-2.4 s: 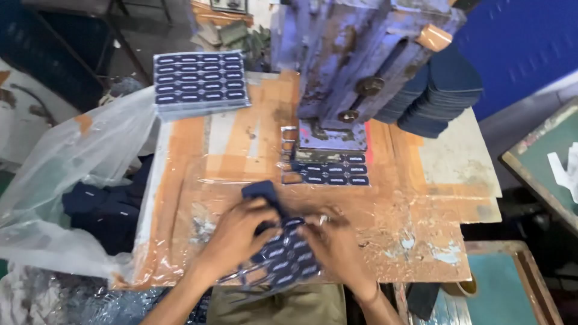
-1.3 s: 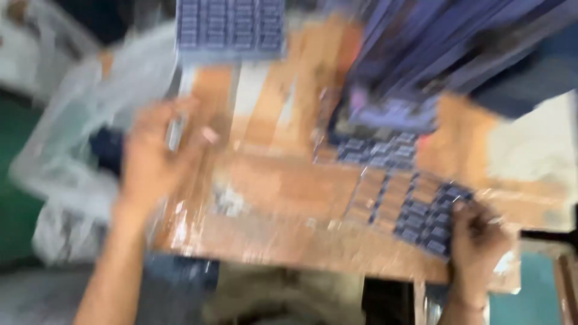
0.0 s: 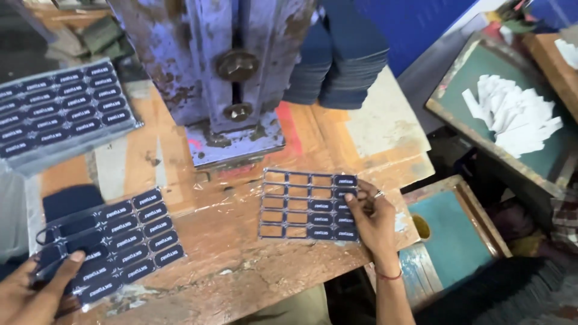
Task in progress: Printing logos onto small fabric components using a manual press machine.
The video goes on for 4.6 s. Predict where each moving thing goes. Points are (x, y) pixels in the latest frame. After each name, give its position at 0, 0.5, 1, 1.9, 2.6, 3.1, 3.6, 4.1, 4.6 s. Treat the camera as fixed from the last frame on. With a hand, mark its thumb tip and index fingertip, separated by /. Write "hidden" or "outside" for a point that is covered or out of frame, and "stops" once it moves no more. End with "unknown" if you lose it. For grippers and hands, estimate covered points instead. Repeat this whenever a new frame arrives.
clear logo transfer sheet: (309, 206) (319, 202) (321, 196) (350, 201) (350, 201) (350, 201) (350, 201) (350, 201) (395, 205)
clear logo transfer sheet: (110, 248) (118, 238) stops
stack of navy fabric pieces: (354, 59) (354, 59) (354, 59) (354, 59) (367, 73) (373, 94) stops
navy fabric piece: hidden hidden hidden hidden hidden (371, 84) (251, 212) (239, 167) (243, 165)
left hand: (79, 258)/(71, 255) (174, 270)/(142, 250) (224, 266)/(212, 248) (334, 176)/(312, 144) (365, 127)/(326, 104) (314, 242)/(309, 190) (161, 268)/(133, 232) (244, 214)/(227, 178) (246, 214)/(228, 178)
right hand: (349, 197)/(353, 183) (358, 189)/(361, 177) (356, 191)/(366, 177) (412, 102)/(418, 79) (390, 68)/(377, 82) (384, 124)/(403, 85) (283, 268)/(273, 246) (249, 210)/(252, 175) (420, 210)/(428, 208)

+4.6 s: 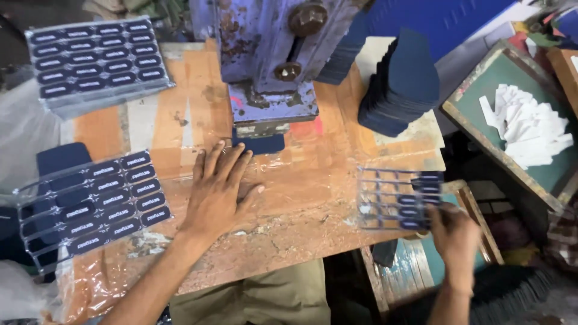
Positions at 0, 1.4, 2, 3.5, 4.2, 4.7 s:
clear logo transfer sheet: (400, 200) (242, 142) (242, 142) (242, 142) (247, 154) (112, 218)
clear logo transfer sheet: (95, 208) (95, 208) (95, 208) (332, 180) (367, 190) (367, 190)
navy fabric piece: (66, 183) (66, 183) (66, 183) (112, 197) hidden hidden
navy fabric piece: (260, 142) (262, 151) (262, 151) (262, 151) (243, 151) (91, 184)
left hand: (260, 188)/(246, 152) (258, 187)/(242, 148) (185, 191)/(138, 152) (169, 211)/(169, 191) (253, 148)/(240, 111) (115, 224)/(86, 217)
right hand: (425, 207)/(432, 206) (284, 152)/(294, 125) (304, 181)/(309, 153) (360, 187)/(368, 174) (411, 167)/(439, 146) (407, 104)/(416, 87)

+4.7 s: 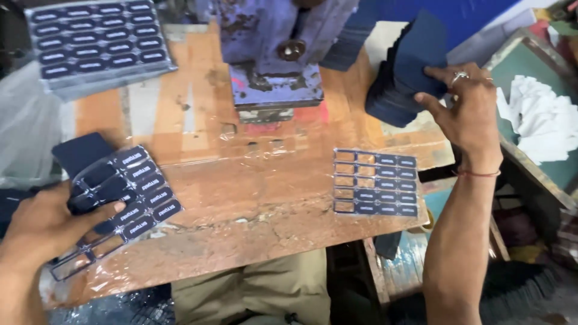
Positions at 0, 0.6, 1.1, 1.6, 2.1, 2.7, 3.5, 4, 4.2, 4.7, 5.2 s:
clear logo transfer sheet: (116, 206) (83, 207) (83, 207) (83, 207) (83, 207) (83, 207) (83, 207) (83, 207) (83, 207) (83, 207) (199, 260)
clear logo transfer sheet: (375, 183) (375, 183) (375, 183) (413, 195) (268, 154) (269, 128) stops
navy fabric piece: (95, 172) (91, 174) (91, 174) (91, 174) (91, 174) (91, 174) (91, 174) (91, 174) (91, 174) (140, 202) (180, 225)
navy fabric piece: (423, 52) (276, 164) (260, 131) stops
left hand: (119, 212)/(90, 204) (204, 190)/(175, 150) (258, 176)/(250, 140) (262, 176)/(247, 140) (263, 191)/(255, 146) (258, 176)/(246, 141) (271, 234)/(237, 174) unknown
right hand: (419, 95)/(430, 76) (278, 239)/(289, 192) (259, 176)/(269, 143) (426, 205)/(433, 207) (312, 160)/(309, 139) (310, 124)/(315, 106) (328, 171)/(334, 152) (336, 177)/(338, 163) (339, 177)/(341, 164) (338, 186)/(340, 173) (248, 252)/(248, 203)

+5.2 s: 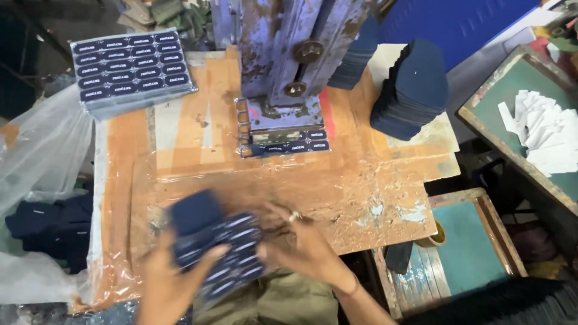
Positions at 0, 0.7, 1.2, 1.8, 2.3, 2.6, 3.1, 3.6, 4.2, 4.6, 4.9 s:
clear logo transfer sheet: (221, 255) (328, 259) (338, 185) (382, 193) (382, 193) (382, 193) (382, 193) (382, 193) (268, 172) (253, 135) (254, 134)
clear logo transfer sheet: (282, 140) (282, 140) (282, 140) (271, 140) (151, 182) (128, 185) (131, 192) stops
navy fabric piece: (201, 226) (243, 194) (33, 216) hidden hidden hidden hidden hidden hidden hidden hidden
navy fabric piece: (273, 147) (273, 147) (273, 147) (249, 138) (122, 176) (104, 178) (102, 186) stops
navy fabric piece: hidden hidden hidden hidden (425, 64) (335, 155) (276, 140) stops
left hand: (220, 251)/(197, 220) (278, 202)/(266, 190) (207, 188)/(194, 175) (255, 144)/(232, 110) (134, 217)/(86, 196) (126, 219)/(46, 195) (272, 181)/(262, 146) (275, 182)/(259, 148) (270, 190)/(261, 156) (273, 189)/(254, 156) (270, 185)/(255, 147)
right hand: (263, 252)/(263, 206) (349, 257)/(342, 251) (378, 177)/(384, 168) (421, 114)/(457, 78) (431, 98)/(433, 88) (378, 200)/(382, 189) (288, 178)/(292, 146) (320, 200)/(326, 176) (319, 199)/(314, 185) (308, 145)/(307, 126) (308, 146)/(309, 128)

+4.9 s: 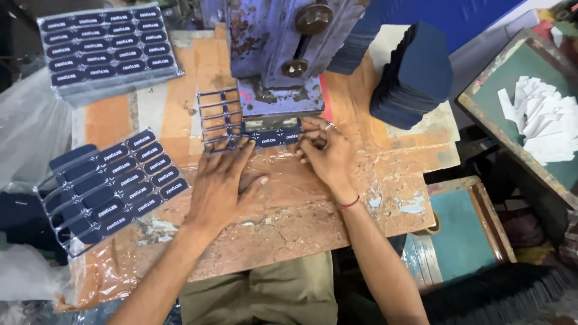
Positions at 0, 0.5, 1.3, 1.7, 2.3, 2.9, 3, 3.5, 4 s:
clear logo transfer sheet: (246, 126) (247, 127) (243, 121) (243, 121) (243, 121) (243, 121) (243, 119) (244, 164) (121, 185)
clear logo transfer sheet: (113, 190) (113, 190) (96, 201) (247, 209) (300, 288) (350, 165) (351, 168) (380, 177) (380, 177)
navy fabric piece: (81, 183) (81, 183) (62, 193) (212, 203) (238, 210) (13, 229) hidden hidden hidden
navy fabric piece: (271, 137) (271, 137) (271, 137) (271, 137) (271, 137) (271, 137) (271, 137) (252, 159) (107, 172)
left hand: (263, 180)/(247, 140) (268, 176)/(249, 140) (83, 223)/(60, 226) (223, 233)/(178, 187) (272, 200)/(257, 200) (216, 186)/(196, 154) (241, 164)/(218, 122) (235, 197)/(242, 182) (118, 224)/(101, 213)
right hand: (303, 140)/(305, 120) (303, 140)/(305, 121) (331, 199)/(331, 186) (272, 221)/(271, 195) (335, 274)/(330, 259) (378, 177)/(391, 164) (380, 178)/(394, 166) (431, 109)/(462, 74) (360, 206)/(356, 199)

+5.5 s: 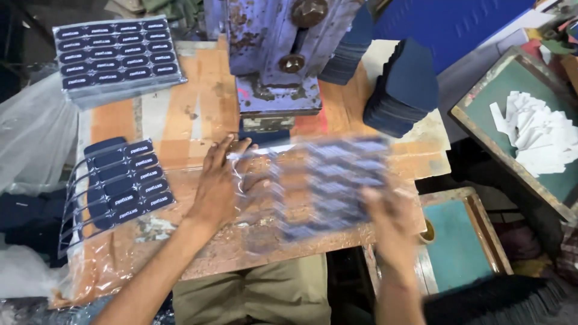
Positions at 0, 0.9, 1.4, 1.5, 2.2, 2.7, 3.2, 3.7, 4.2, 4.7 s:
clear logo transfer sheet: (119, 191) (119, 191) (119, 191) (119, 191) (119, 191) (85, 232) (229, 227) (338, 239) (325, 191) (373, 196)
clear logo transfer sheet: (312, 191) (270, 131) (270, 131) (270, 131) (273, 127) stops
navy fabric piece: (110, 176) (110, 176) (110, 176) (110, 176) (110, 176) (37, 218) (241, 199) (225, 194) outside hidden
left hand: (261, 185)/(251, 150) (265, 184)/(248, 149) (265, 186)/(248, 149) (265, 185)/(249, 149) (260, 187)/(246, 148) (93, 250)/(74, 226) (233, 180)/(235, 169) (268, 194)/(258, 176) (193, 186)/(166, 154) (259, 142)/(248, 125)
right hand: (371, 196)/(379, 192) (314, 125)/(311, 118) (313, 123)/(310, 113) (313, 123)/(310, 116) (317, 129)/(316, 113) (314, 228)/(312, 217) (261, 188)/(265, 186) (348, 236)/(345, 231) (365, 187)/(369, 174) (419, 164)/(446, 140)

